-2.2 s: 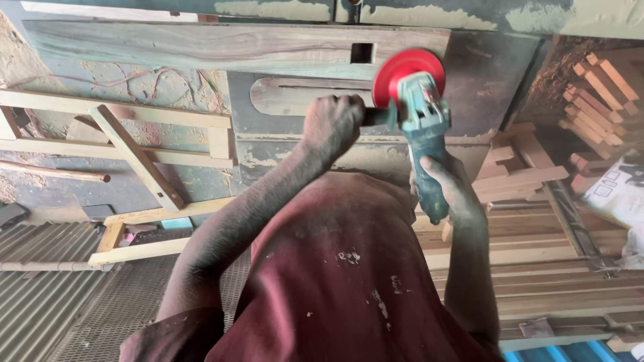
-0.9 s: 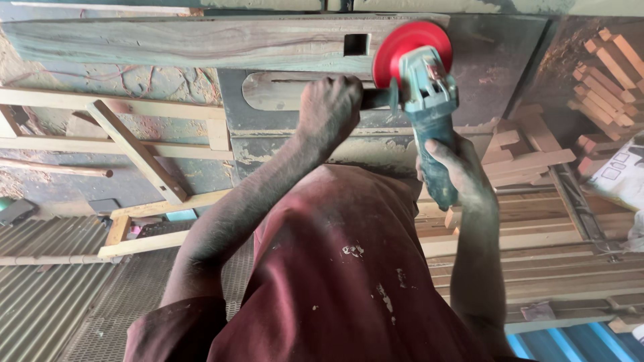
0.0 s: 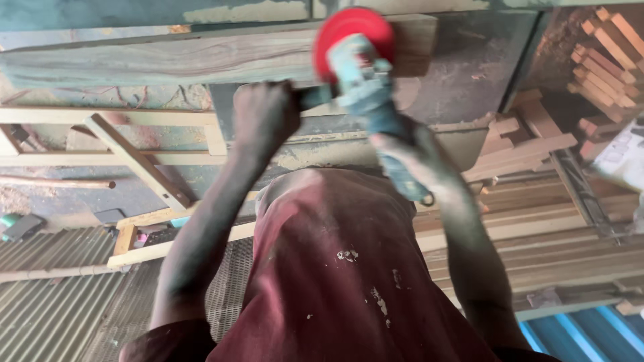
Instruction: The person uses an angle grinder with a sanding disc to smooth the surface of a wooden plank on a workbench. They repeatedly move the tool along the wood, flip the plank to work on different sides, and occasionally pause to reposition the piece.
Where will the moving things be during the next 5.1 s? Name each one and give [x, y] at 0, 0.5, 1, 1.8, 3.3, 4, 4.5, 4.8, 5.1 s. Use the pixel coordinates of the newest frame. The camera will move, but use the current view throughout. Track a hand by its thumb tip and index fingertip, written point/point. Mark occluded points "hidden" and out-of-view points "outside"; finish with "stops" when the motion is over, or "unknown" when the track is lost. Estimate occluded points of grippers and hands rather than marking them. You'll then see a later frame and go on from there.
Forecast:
angle grinder with red sanding disc: [368, 97] [455, 102] [430, 118] [456, 86] [315, 93] [458, 106] [305, 98] [398, 107] [466, 110]
left hand: [293, 98]/[290, 104] [371, 92]/[369, 95] [354, 111]/[351, 115] [373, 76]/[371, 78] [244, 99]/[238, 104] [378, 105]/[376, 99] [246, 110]/[245, 114] [325, 108]/[320, 110] [384, 92]/[378, 94]
right hand: [379, 141]/[379, 143] [456, 140]/[446, 141] [432, 158]/[424, 155] [456, 128]/[443, 132] [319, 135]/[331, 135] [450, 146]/[442, 142] [329, 148]/[337, 131] [398, 156]/[403, 146] [451, 151]/[452, 146]

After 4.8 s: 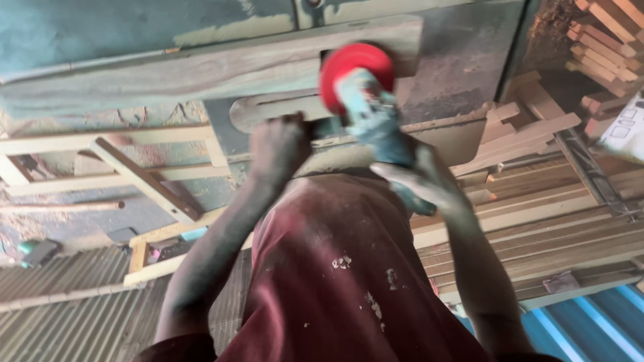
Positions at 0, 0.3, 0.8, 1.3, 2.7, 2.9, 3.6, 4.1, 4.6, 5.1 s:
angle grinder with red sanding disc: [374, 121] [442, 118] [463, 120] [557, 143] [529, 111] [439, 87] [143, 85] [303, 81] [259, 89] [251, 92]
tapered wooden plank with square hole: [216, 72] [216, 72] [216, 72] [262, 36] [333, 3] [329, 7] [324, 32] stops
left hand: [303, 128]/[299, 130] [360, 107]/[355, 109] [380, 110]/[378, 90] [260, 65]/[246, 5] [332, 33]/outside [305, 75]/outside [116, 111]/[108, 111] [239, 98]/[243, 98] [204, 116]/[207, 114] [201, 119]/[200, 116]
right hand: [377, 170]/[384, 158] [430, 160]/[432, 154] [452, 165]/[452, 159] [509, 179]/[510, 174] [477, 155]/[481, 149] [404, 140]/[415, 128] [141, 142]/[162, 124] [307, 130]/[316, 124] [260, 138]/[273, 130] [255, 142]/[273, 138]

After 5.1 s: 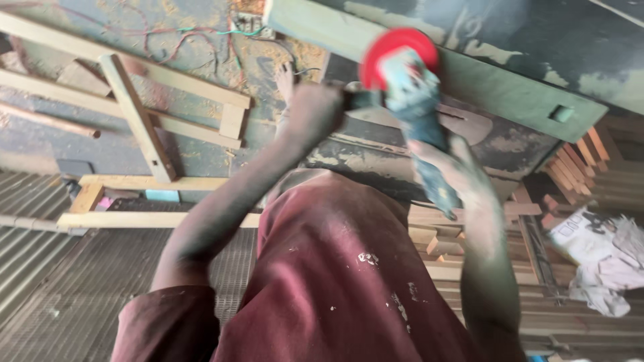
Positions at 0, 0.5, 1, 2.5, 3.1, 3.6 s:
angle grinder with red sanding disc: [413, 103] [460, 126] [345, 69] [396, 102] [575, 180] [423, 109]
left hand: [335, 102]/[336, 99] [390, 119]/[390, 119] [280, 72]/[269, 81] [331, 99]/[326, 104] [506, 145]/[499, 142] [369, 97]/[358, 104]
right hand: [415, 148]/[415, 149] [457, 164]/[450, 161] [343, 112]/[349, 101] [413, 153]/[415, 147] [563, 211]/[555, 205] [454, 162]/[444, 161]

